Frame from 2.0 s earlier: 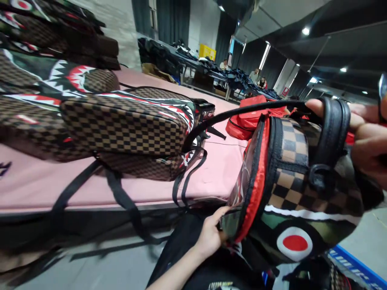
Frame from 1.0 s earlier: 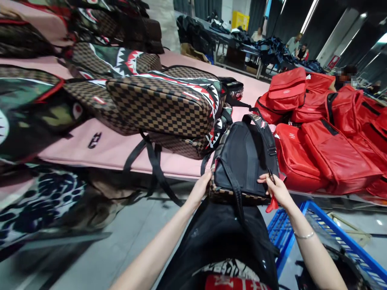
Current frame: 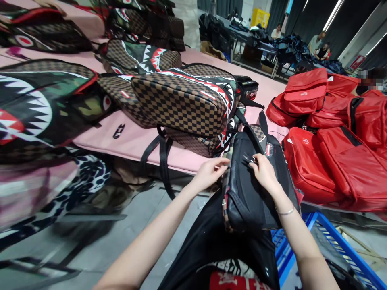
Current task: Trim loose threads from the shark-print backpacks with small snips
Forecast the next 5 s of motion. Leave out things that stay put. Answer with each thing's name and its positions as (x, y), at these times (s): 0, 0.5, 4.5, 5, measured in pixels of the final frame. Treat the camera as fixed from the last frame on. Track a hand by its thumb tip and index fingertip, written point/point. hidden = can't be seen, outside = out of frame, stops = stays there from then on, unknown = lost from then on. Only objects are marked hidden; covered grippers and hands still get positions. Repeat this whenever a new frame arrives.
small snips with red ribbon: (250, 161) (244, 165) hidden (283, 181)
left hand: (226, 168)/(230, 161) (235, 162)/(236, 166) (218, 185)/(219, 182) unknown

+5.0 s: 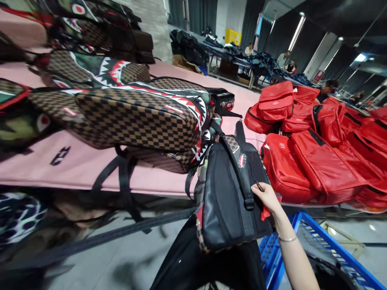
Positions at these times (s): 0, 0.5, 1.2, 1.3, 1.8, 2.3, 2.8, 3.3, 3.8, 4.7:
shark-print backpack with black padded back: (233, 193) (237, 192) (236, 184) (236, 184) (236, 184) (236, 184) (237, 184) (236, 184) (239, 181) (242, 182)
small snips with red ribbon: (261, 188) (235, 200) (234, 207) (234, 213) (229, 210) (231, 207) (229, 208) (230, 206) (233, 206) (237, 206)
right hand: (251, 188)/(254, 193) (223, 204)/(229, 209) (238, 212)/(236, 206) (238, 215)/(235, 212) (233, 212)/(231, 211) (232, 210)/(230, 206) (229, 209)/(227, 207) (230, 206)/(228, 206) unknown

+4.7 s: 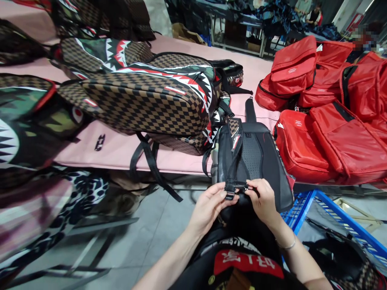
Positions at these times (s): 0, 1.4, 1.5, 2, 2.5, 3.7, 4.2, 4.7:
shark-print backpack with black padded back: (252, 165) (250, 169) (250, 170) (249, 172) stops
small snips with red ribbon: (248, 188) (254, 164) (247, 164) (243, 165) (243, 162) (241, 167) (252, 170) (239, 171)
left hand: (229, 193)/(230, 186) (234, 200)/(227, 192) (235, 200)/(226, 194) (234, 172)/(235, 162) (226, 162)/(227, 164) (211, 161)/(212, 166) (241, 179)/(235, 163) (224, 173)/(227, 165)
right hand: (249, 189)/(246, 185) (248, 168)/(248, 164) (242, 165)/(243, 167) (238, 165)/(238, 172) (242, 166)/(243, 162) (243, 168)/(242, 167) (254, 163)/(254, 161) (239, 173)/(238, 168)

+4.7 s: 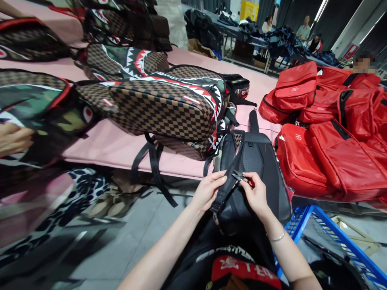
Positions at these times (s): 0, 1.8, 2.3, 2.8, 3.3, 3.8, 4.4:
small snips with red ribbon: (242, 179) (247, 159) (250, 170) (247, 167) (248, 165) (246, 161) (241, 153)
left hand: (229, 180)/(232, 172) (242, 172)/(239, 165) (239, 172)/(237, 165) (238, 173)/(236, 167) (238, 174)/(236, 167) (237, 173)/(236, 166) (227, 177)/(226, 165)
right hand: (243, 181)/(242, 176) (240, 158)/(243, 159) (250, 164)/(250, 168) (243, 167)/(245, 168) (245, 166)/(246, 167) (244, 162)/(245, 162) (240, 157)/(240, 156)

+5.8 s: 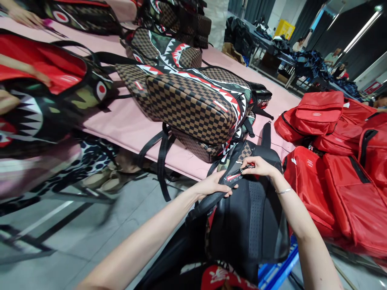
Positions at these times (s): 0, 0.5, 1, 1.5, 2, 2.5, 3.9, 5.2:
shark-print backpack with black padded back: (248, 205) (248, 205) (249, 205) (252, 208) (250, 201) (248, 199) (251, 198) (247, 212)
small snips with red ribbon: (244, 168) (242, 171) (241, 170) (241, 171) (253, 167) stops
left hand: (233, 190)/(236, 177) (235, 190)/(239, 175) (235, 190)/(239, 175) (236, 191)/(237, 176) (231, 173)/(233, 168) (235, 181)/(234, 183) (228, 182)/(226, 186) (230, 182)/(232, 178)
right hand: (242, 174)/(242, 171) (238, 176)/(239, 174) (240, 176)/(240, 173) (239, 177)/(239, 173) (254, 162)/(251, 165) (250, 166)/(246, 165) (248, 166)/(245, 166) (256, 166)/(256, 164)

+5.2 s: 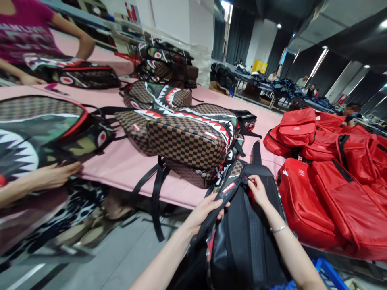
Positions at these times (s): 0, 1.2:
small snips with red ribbon: (248, 182) (240, 184)
right hand: (249, 182)/(249, 181) (241, 187)/(239, 185)

